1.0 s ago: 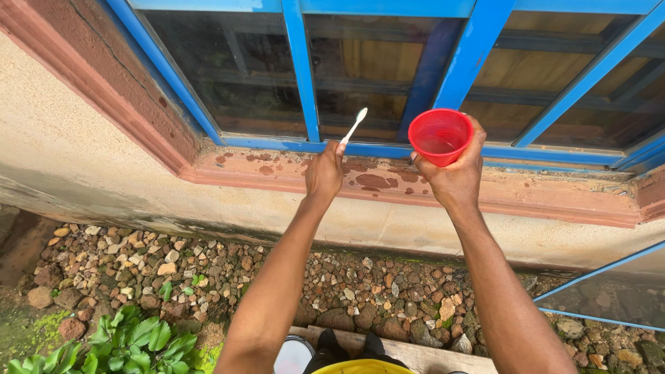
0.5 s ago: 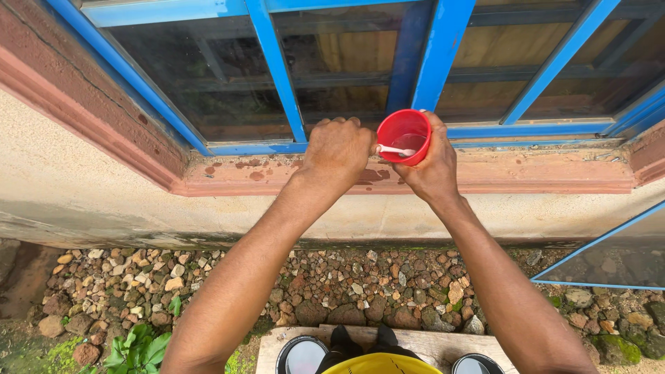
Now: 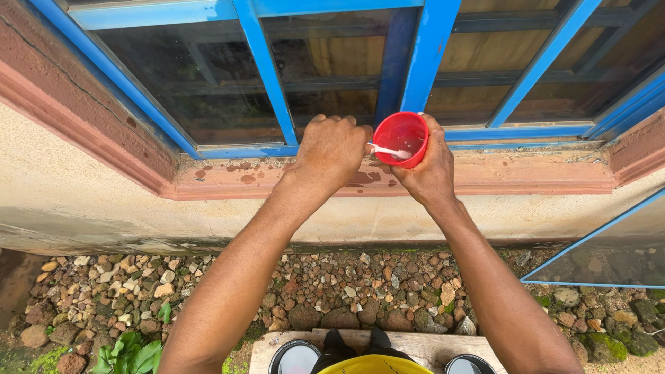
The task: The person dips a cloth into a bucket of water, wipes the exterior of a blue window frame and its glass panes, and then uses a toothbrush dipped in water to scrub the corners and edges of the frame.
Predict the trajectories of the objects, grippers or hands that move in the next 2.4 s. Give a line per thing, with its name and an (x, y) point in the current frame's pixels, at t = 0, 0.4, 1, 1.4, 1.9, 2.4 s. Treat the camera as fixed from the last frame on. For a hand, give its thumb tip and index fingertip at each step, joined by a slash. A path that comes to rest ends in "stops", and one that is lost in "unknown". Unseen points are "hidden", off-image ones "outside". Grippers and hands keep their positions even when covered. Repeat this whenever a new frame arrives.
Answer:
white toothbrush: (387, 151) (376, 100) (370, 134) (406, 19) (418, 69) (400, 103)
red plastic cup: (401, 139) (445, 147) (482, 156) (466, 145) (466, 143) (438, 151)
left hand: (369, 149)/(360, 139) (362, 113)/(348, 122) (350, 140)/(348, 136) (385, 42)/(370, 45) (393, 79)/(379, 82) (384, 114)/(369, 116)
right hand: (378, 162)/(421, 116) (420, 163)/(466, 126) (451, 169)/(506, 136) (438, 160)/(491, 124) (436, 160)/(490, 123) (412, 166)/(456, 131)

